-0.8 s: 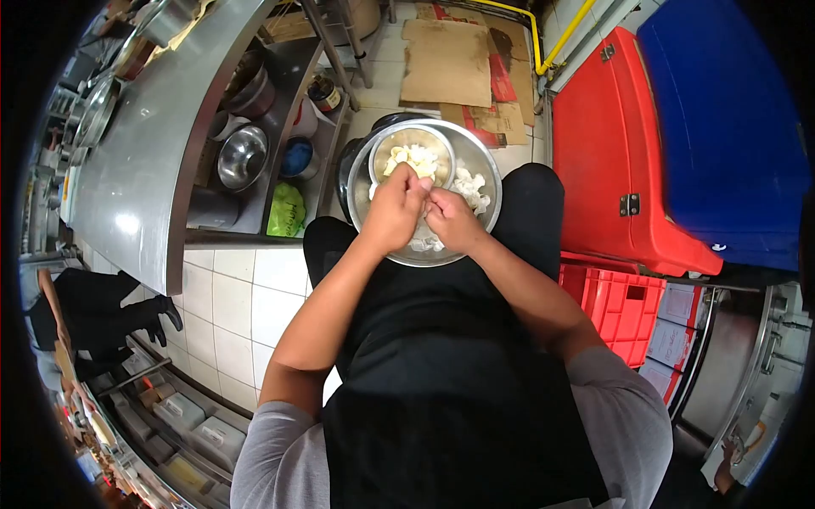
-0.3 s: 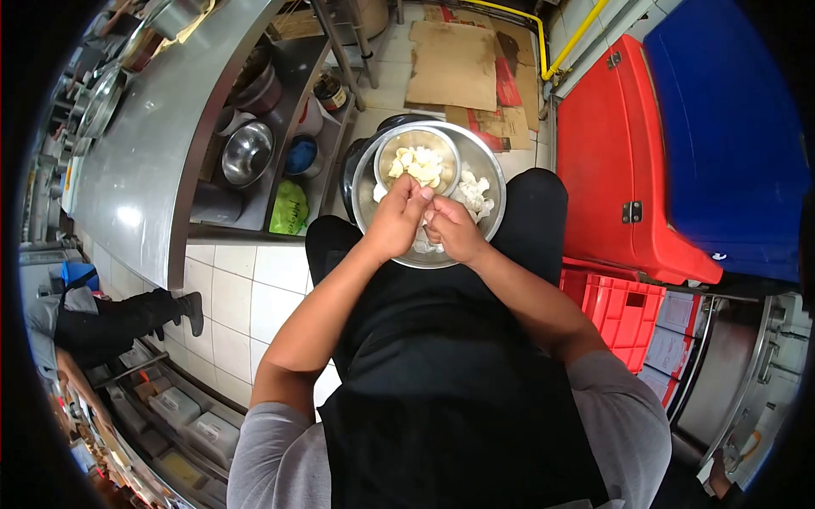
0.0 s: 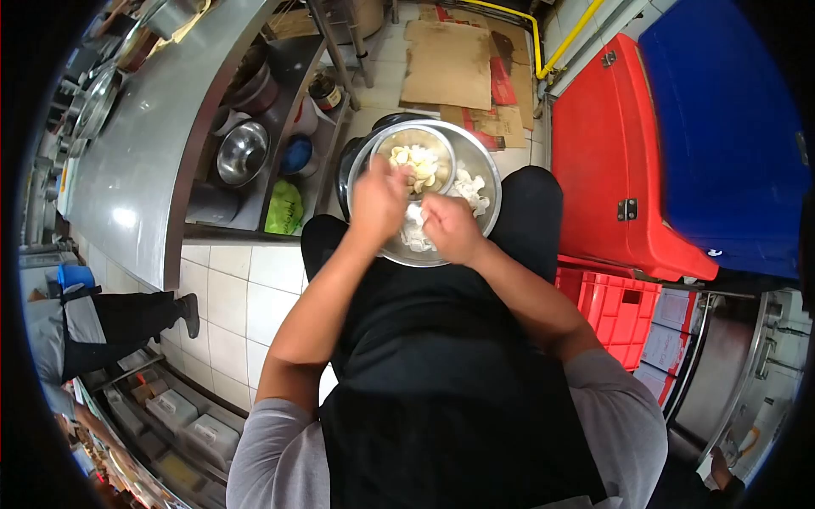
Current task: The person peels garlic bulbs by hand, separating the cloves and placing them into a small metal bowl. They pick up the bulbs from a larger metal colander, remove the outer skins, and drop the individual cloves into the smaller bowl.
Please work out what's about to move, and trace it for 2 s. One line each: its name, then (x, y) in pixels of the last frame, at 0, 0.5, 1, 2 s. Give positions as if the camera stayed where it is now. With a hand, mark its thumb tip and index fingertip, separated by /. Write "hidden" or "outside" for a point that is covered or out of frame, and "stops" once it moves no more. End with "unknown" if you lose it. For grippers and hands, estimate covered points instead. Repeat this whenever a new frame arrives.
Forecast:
white garlic bulb: hidden (387, 194) (405, 199) (399, 207)
left hand: (410, 170)/(393, 175) (367, 171)/(398, 179) (413, 199)/(415, 192) (413, 206)/(410, 205)
right hand: (424, 214)/(426, 217) (418, 217)/(422, 204) (415, 208)/(415, 203) (411, 220)/(410, 208)

